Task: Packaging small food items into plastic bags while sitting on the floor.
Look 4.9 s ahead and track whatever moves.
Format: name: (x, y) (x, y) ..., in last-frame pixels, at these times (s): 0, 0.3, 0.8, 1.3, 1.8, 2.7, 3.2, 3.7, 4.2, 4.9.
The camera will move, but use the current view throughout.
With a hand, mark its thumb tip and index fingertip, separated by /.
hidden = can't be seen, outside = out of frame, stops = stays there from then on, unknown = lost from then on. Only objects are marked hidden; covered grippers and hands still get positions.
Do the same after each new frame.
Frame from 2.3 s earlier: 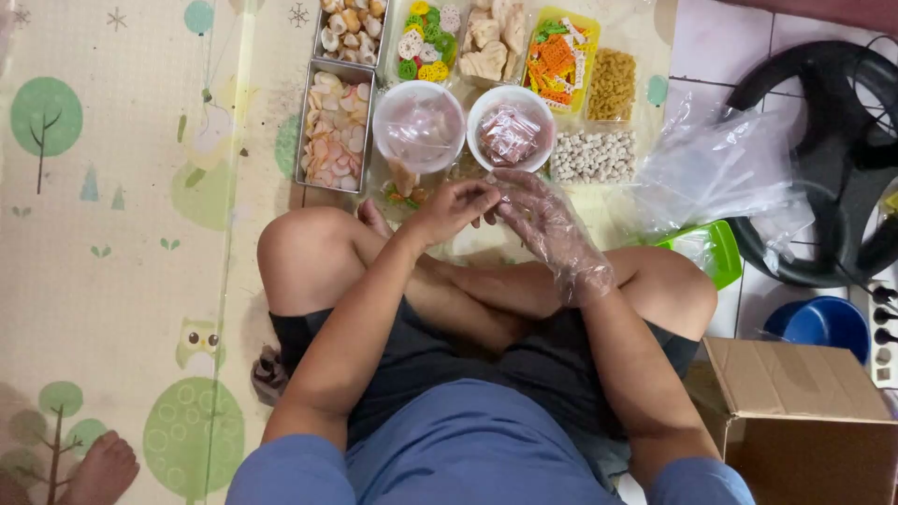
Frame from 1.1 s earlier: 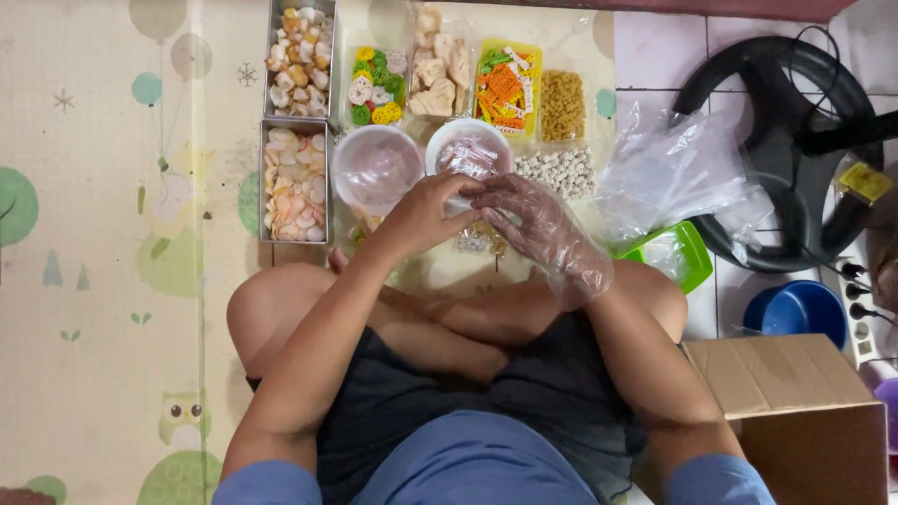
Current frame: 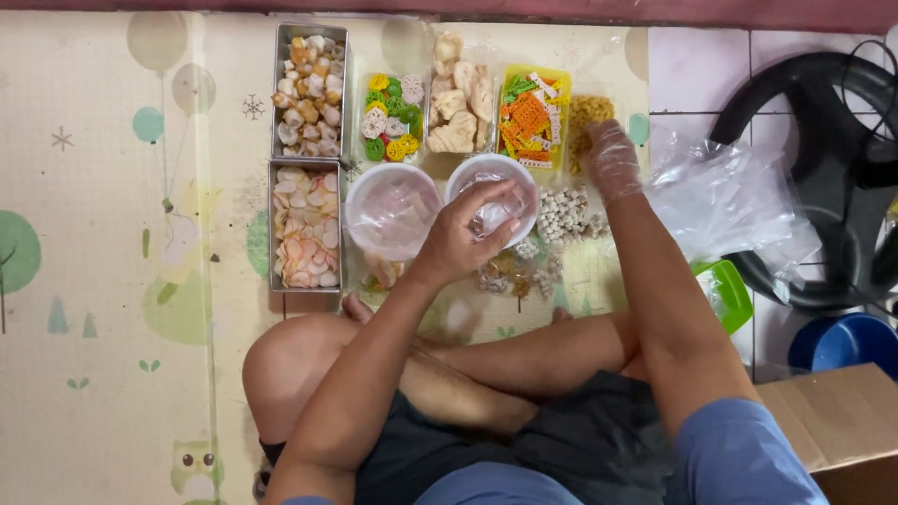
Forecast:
right hand: (590, 134)/(599, 140) (590, 141)/(593, 132) (616, 129)/(617, 117) (629, 128)/(624, 121) (588, 161)/(577, 144) (526, 203)/(520, 188) (523, 204)/(519, 187) (519, 206)/(518, 192) (516, 212)/(515, 195) (512, 214)/(513, 199)

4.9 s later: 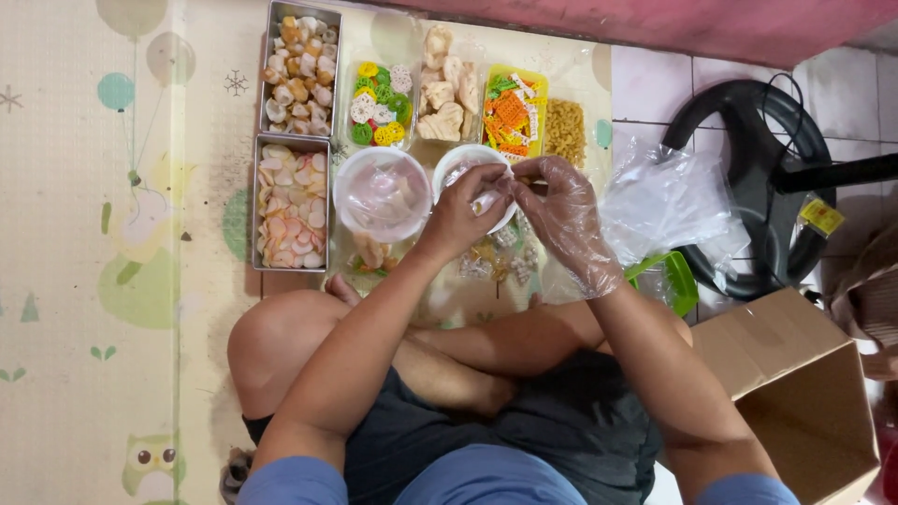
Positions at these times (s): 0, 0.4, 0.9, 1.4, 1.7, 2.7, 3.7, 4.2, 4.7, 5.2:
small clear plastic bag: (487, 201) (487, 199) (485, 200) (485, 200) (486, 200) (486, 198) (487, 197) (485, 190) stops
right hand: (511, 186)/(513, 172) (513, 184)/(511, 175) (509, 186)/(504, 172) (513, 185)/(509, 171) (516, 186)/(510, 171) (516, 188)/(505, 171) (520, 184)/(510, 166) (601, 139)/(605, 128) (560, 138)/(565, 138) (576, 123)/(580, 116)

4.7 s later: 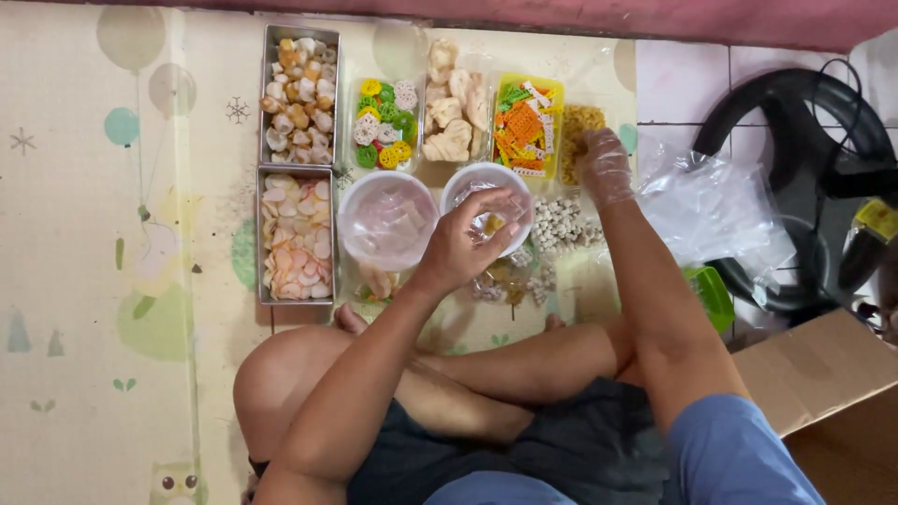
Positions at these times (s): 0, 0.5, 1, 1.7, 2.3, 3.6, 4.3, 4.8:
left hand: (515, 231)/(507, 192) (514, 235)/(509, 198) (518, 241)/(513, 203) (514, 241)/(509, 203) (513, 242)/(510, 201) (512, 238)/(508, 197) (460, 205)/(474, 173) (476, 211)/(476, 175)
right hand: (579, 148)/(585, 148) (597, 137)/(601, 128) (518, 218)/(521, 203) (529, 225)/(516, 210) (532, 224)/(511, 214) (575, 182)/(573, 172) (566, 153)/(566, 144) (583, 146)/(587, 143)

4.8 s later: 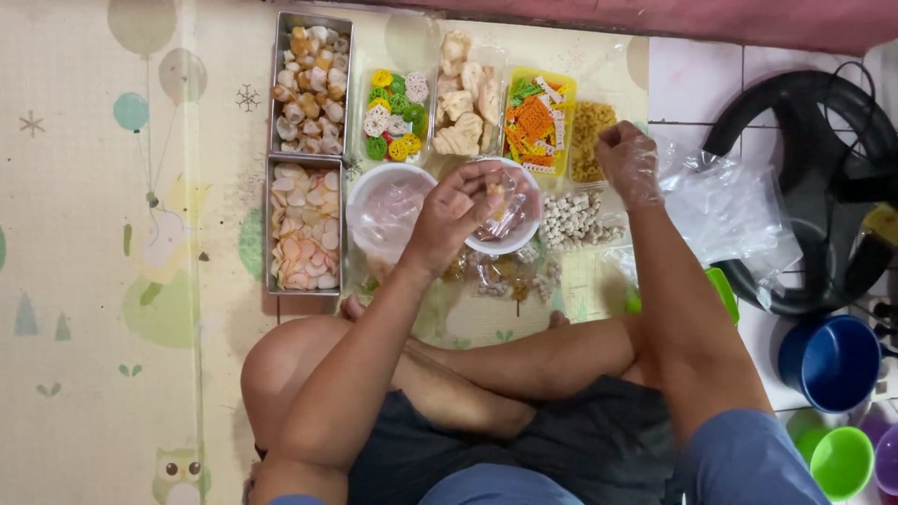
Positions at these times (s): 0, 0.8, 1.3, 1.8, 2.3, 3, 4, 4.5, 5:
small clear plastic bag: (498, 202) (506, 224) (508, 227) (514, 229) (515, 253) (532, 304) (489, 325) (450, 241) (425, 259)
left hand: (493, 203)/(492, 168) (522, 231)/(517, 186) (519, 235)/(516, 191) (523, 236)/(521, 194) (508, 235)/(522, 212) (519, 305)/(518, 291) (451, 308)/(452, 290) (372, 255)/(381, 225) (372, 272)/(372, 268)
right hand: (595, 142)/(600, 139) (526, 219)/(518, 212) (521, 223)/(519, 220) (531, 220)/(522, 216) (531, 242)/(536, 241) (543, 305)/(551, 297) (506, 326)/(510, 320) (467, 247)/(471, 247) (418, 253)/(415, 253)

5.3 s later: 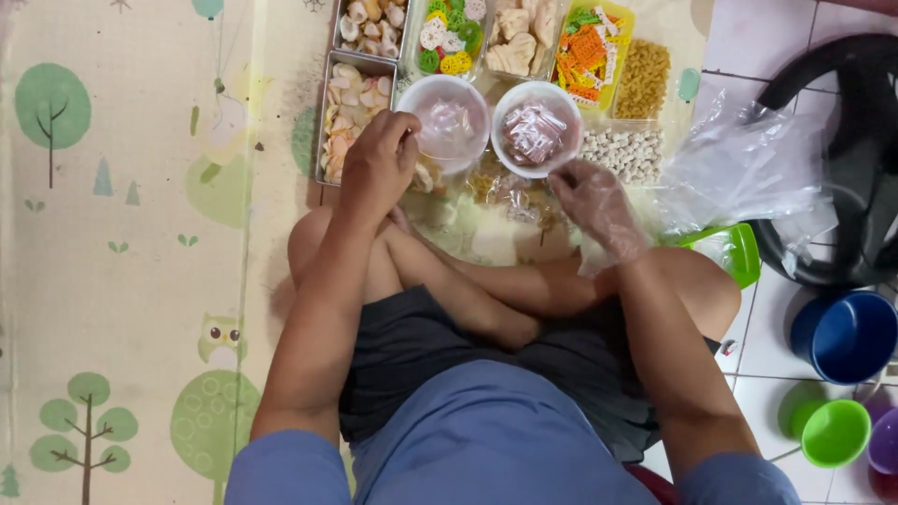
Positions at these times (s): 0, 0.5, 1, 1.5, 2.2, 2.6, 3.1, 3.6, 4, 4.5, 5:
small clear plastic bag: hidden hidden hidden hidden hidden hidden hidden hidden (759, 261) (593, 215) (528, 209)
left hand: (412, 140)/(416, 132) (416, 128)/(419, 101) (408, 118)/(412, 104) (423, 120)/(427, 111) (431, 131)/(436, 123) (437, 135)/(440, 126) (437, 138)/(440, 130) (435, 136)/(438, 130) (436, 134)/(438, 126) (548, 206)/(546, 185) (525, 205)/(519, 198)
right hand: (541, 174)/(543, 168) (542, 188)/(547, 187) (570, 187)/(577, 187) (769, 191)/(760, 197) (697, 253)/(729, 249) (695, 250)/(717, 253) (695, 249)/(707, 246) (726, 253)/(730, 257) (778, 254)/(783, 254) (616, 192)/(628, 188) (535, 211)/(542, 207)

